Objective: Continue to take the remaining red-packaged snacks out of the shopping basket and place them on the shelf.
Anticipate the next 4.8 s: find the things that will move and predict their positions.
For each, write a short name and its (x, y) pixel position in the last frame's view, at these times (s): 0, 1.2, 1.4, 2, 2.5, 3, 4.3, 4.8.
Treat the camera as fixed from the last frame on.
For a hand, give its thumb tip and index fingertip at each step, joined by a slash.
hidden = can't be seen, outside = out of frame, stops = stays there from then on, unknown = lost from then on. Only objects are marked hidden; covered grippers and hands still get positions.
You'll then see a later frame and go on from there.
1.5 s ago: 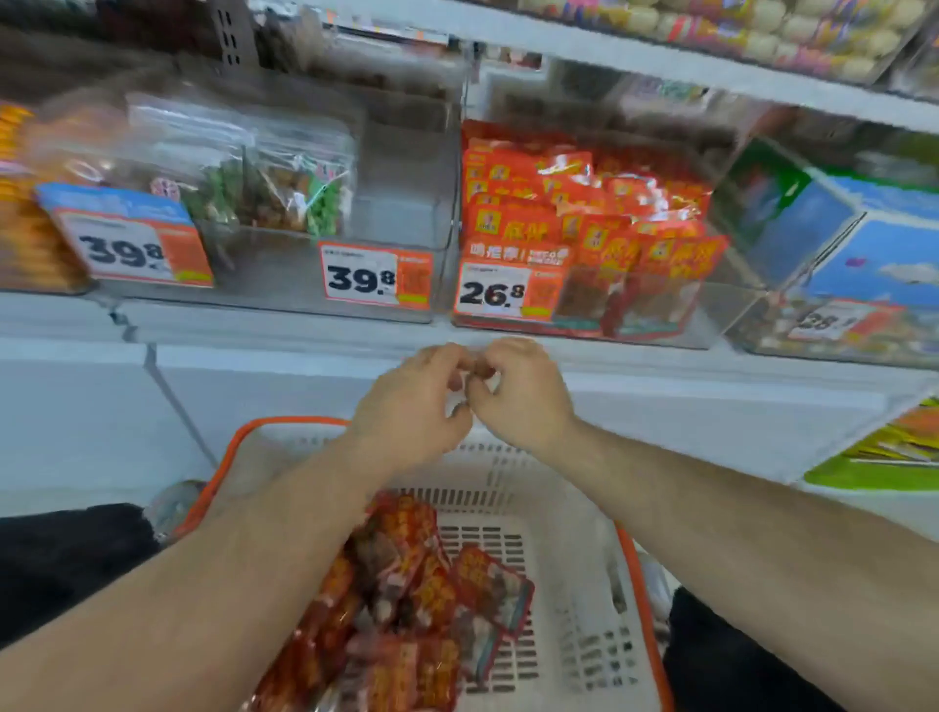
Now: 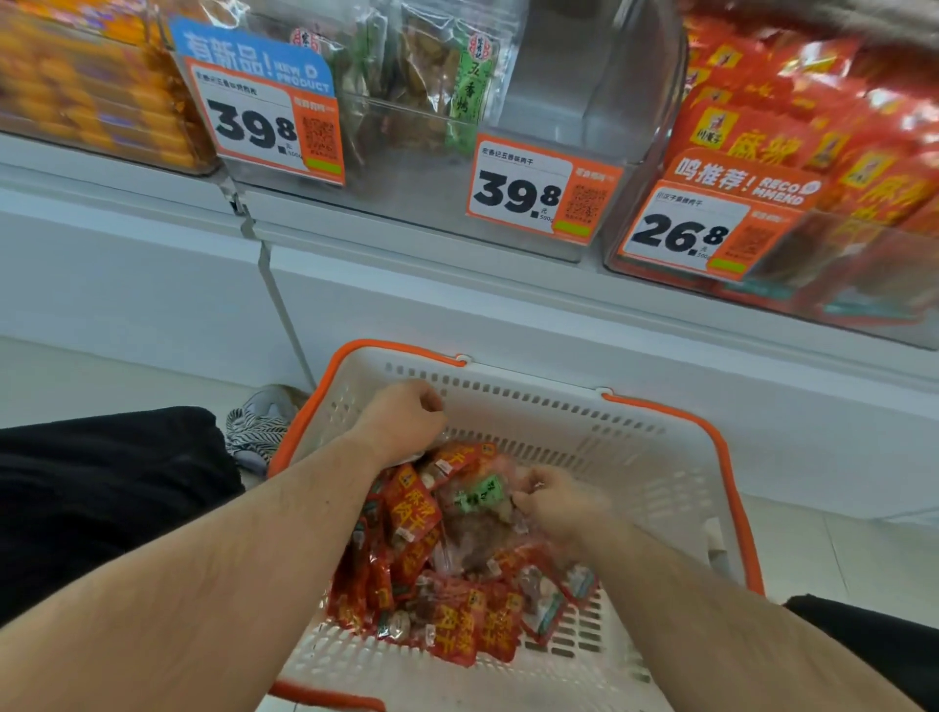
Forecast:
clear snack bag with green label: (477, 517) (556, 227) outside (432, 67) (434, 81) (441, 77) stops
clear snack bag with green label: hidden (393, 446) (393, 446) (393, 446) (393, 446) (393, 446) (567, 335) (589, 200)
left hand: (437, 410)/(444, 401) (500, 82)/(509, 89) (375, 10)/outside (387, 91)/outside (406, 84)/outside (441, 381)/(447, 353) (566, 354)/(568, 314) (566, 244)/(583, 185)
right hand: (512, 497)/(516, 494) (592, 231)/(578, 233) outside (462, 50)/(485, 64) (471, 70)/(498, 86) (475, 374)/(476, 383) (589, 270)/(591, 300) (610, 210)/(606, 191)

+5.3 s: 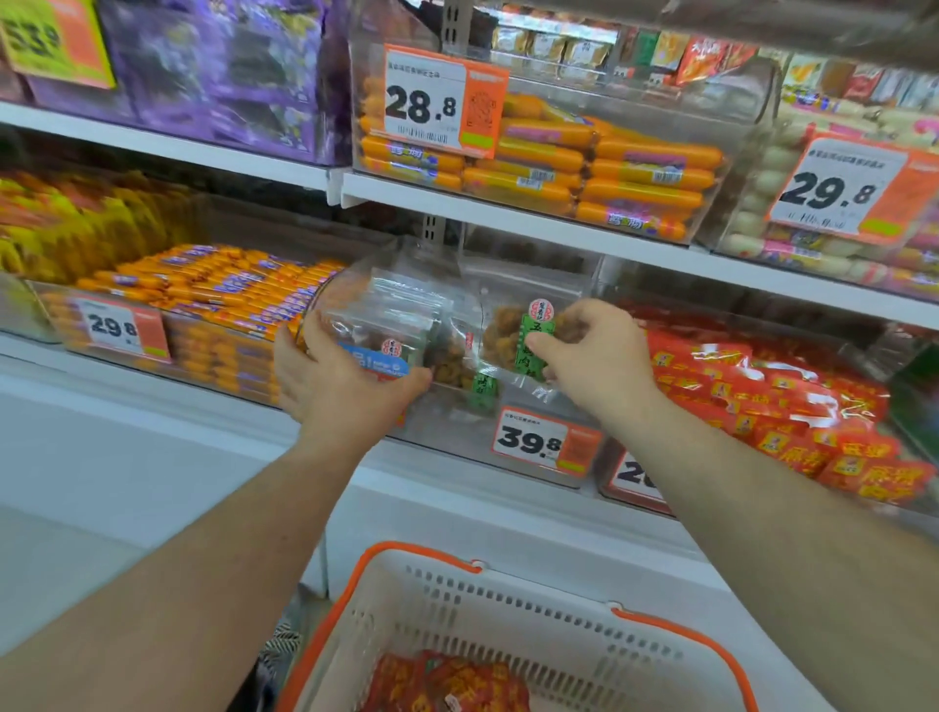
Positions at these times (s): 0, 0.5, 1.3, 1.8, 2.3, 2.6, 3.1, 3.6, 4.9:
clear snack bag with green label: (518, 329) (465, 369) (462, 377) stops
red snack packet: hidden hidden (463, 707) outside (626, 578) (818, 511) outside (874, 400) hidden
left hand: (424, 367)/(309, 312) (424, 382)/(309, 324) (477, 639)/(482, 586) (478, 642)/(484, 583) (618, 590)/(623, 565) (795, 530)/(784, 501) (752, 462)/(666, 344) (740, 470)/(662, 356) (578, 664)/(581, 635)
right hand: (525, 332)/(550, 333) (473, 373)/(494, 371) (490, 674)/(488, 688) (486, 702)/(481, 692) (672, 550)/(673, 555) (808, 519)/(832, 494) outside (908, 402)/(922, 390) (608, 639)/(609, 647)

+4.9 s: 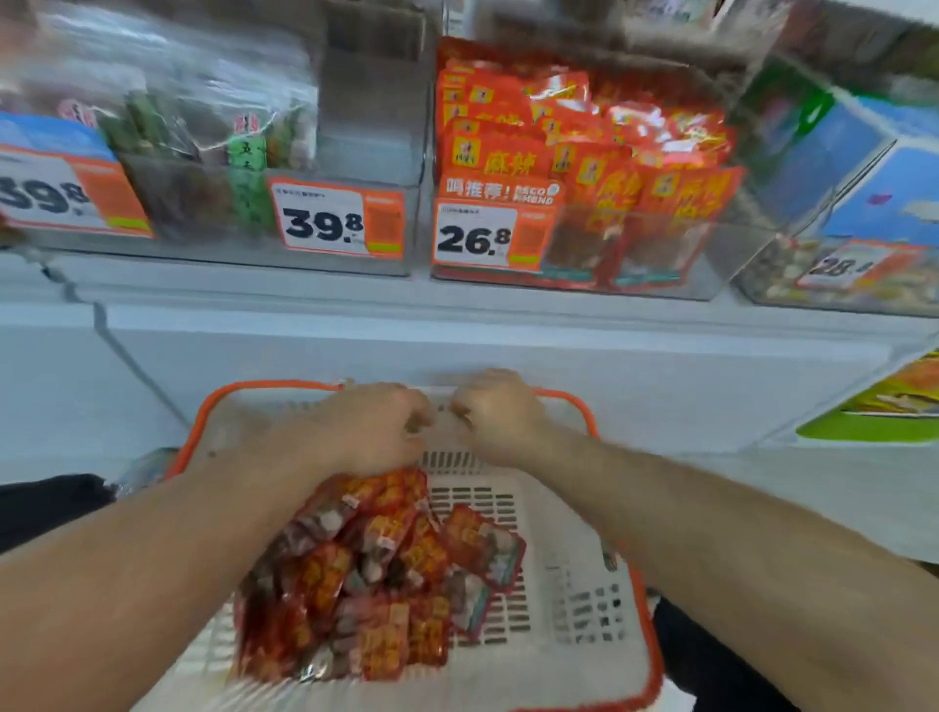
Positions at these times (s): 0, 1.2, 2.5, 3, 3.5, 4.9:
red snack packet: hidden (508, 414) (735, 115) (697, 130) (714, 101) hidden
left hand: (425, 438)/(432, 415) (500, 426)/(488, 389) (555, 215)/(464, 77) (553, 215)/(466, 79) (556, 197)/(461, 54) (381, 464)/(388, 451)
right hand: (460, 412)/(464, 419) (524, 359)/(532, 364) (773, 88)/(767, 104) (716, 135)/(736, 111) (699, 79)/(703, 107) (424, 525)/(422, 525)

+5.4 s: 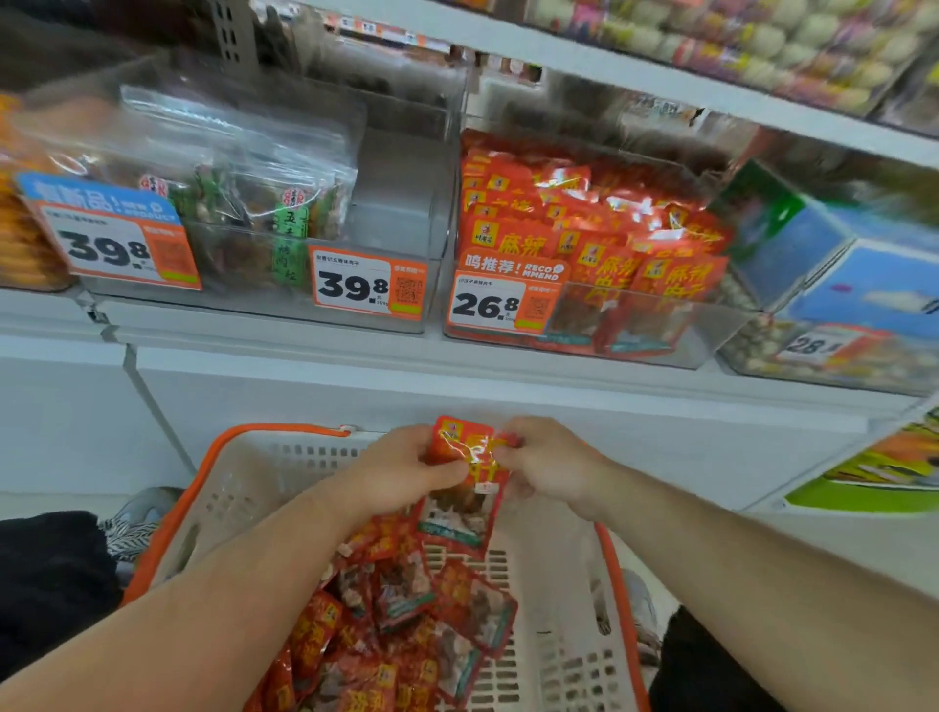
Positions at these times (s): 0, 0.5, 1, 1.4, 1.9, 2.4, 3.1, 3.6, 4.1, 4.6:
red snack packet: (464, 484) (581, 355) (793, 180) (734, 212) (698, 226) (716, 218) hidden hidden hidden hidden
red snack packet: hidden hidden hidden hidden hidden hidden hidden (392, 647) (519, 454) (634, 286)
left hand: (466, 466)/(470, 458) (576, 351)/(582, 322) (566, 287)/(496, 176) (566, 287)/(494, 180) (560, 288)/(494, 190) (562, 284)/(507, 176) (395, 515)/(403, 483) (398, 521)/(404, 496) (511, 473)/(497, 440) (612, 321)/(607, 271)
right hand: (494, 453)/(493, 460) (592, 344)/(605, 333) (834, 184)/(834, 187) (762, 203)/(768, 205) (707, 244)/(730, 224) (718, 197)/(718, 201) (400, 607)/(417, 610) (406, 614)/(402, 614) (525, 400)/(526, 401) (644, 295)/(650, 290)

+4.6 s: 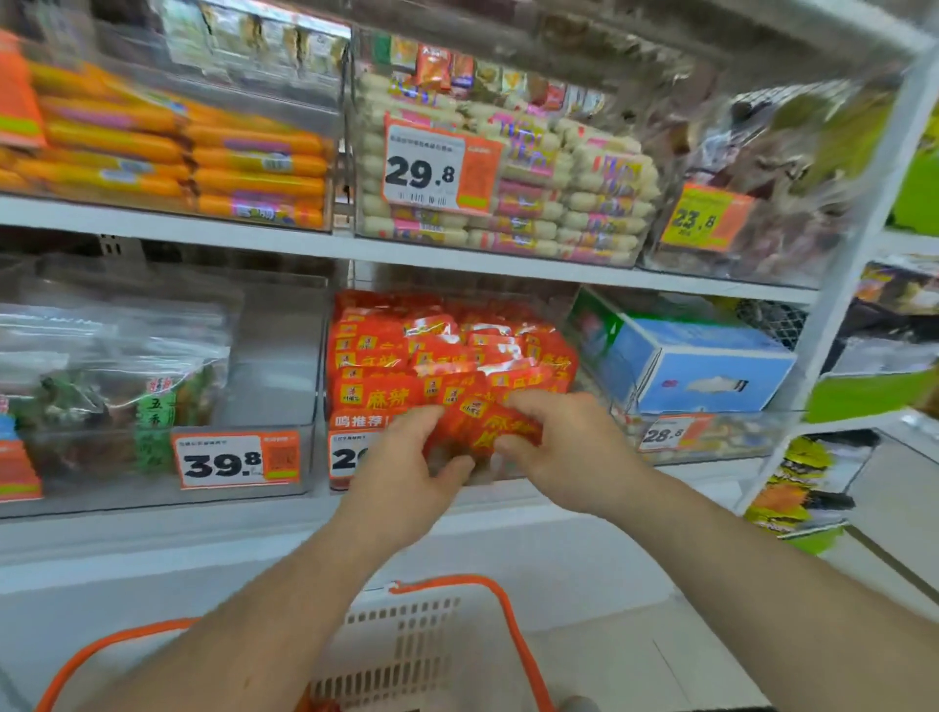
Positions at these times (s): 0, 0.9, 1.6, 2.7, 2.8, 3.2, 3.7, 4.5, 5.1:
red snack packet: (486, 426) (557, 348) (539, 346) hidden hidden hidden hidden hidden hidden
red snack packet: hidden hidden hidden outside outside outside (428, 565) (588, 332) (555, 357)
left hand: (475, 458)/(462, 415) (427, 432)/(360, 337) (428, 435)/(363, 331) outside outside outside/(316, 698) (446, 571)/(440, 558) (436, 438)/(355, 355) (434, 436)/(353, 359)
right hand: (493, 434)/(497, 428) (570, 346)/(583, 343) (533, 337)/(540, 350) outside outside (374, 692)/(346, 710) (427, 547)/(422, 510) (606, 329)/(610, 333) (574, 375)/(572, 357)

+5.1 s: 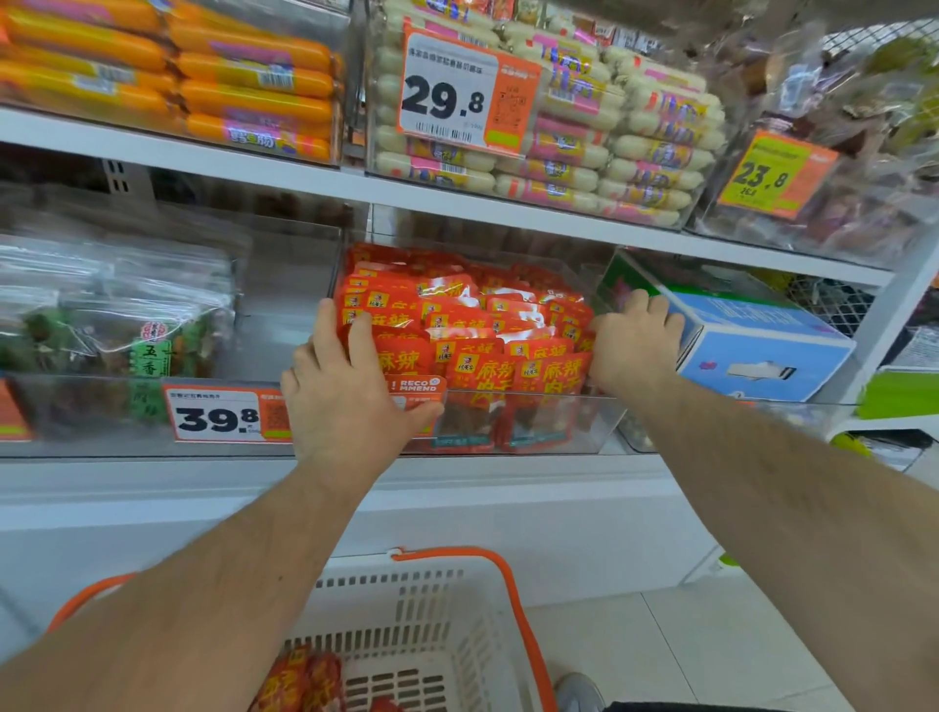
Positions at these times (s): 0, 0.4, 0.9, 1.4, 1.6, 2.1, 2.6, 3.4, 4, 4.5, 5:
red snack packet: hidden hidden outside outside outside (368, 652) (432, 530) (615, 326) (578, 330) (595, 338) (594, 354)
left hand: (442, 406)/(358, 317) (447, 395)/(359, 299) (295, 590)/(311, 563) (228, 672)/(241, 655) (224, 677)/(238, 663) (333, 649)/(319, 602) (441, 515)/(443, 491) (442, 401)/(366, 298) (439, 401)/(369, 301) (435, 402)/(366, 300) (350, 588)/(357, 554)
right hand: (600, 351)/(599, 331) (602, 316)/(607, 316) (344, 561)/(366, 578) outside outside/(277, 707) (392, 585)/(378, 596) (449, 495)/(447, 448) (641, 316)/(649, 319) (613, 343)/(607, 346) (598, 363)/(617, 340) (375, 532)/(378, 535)

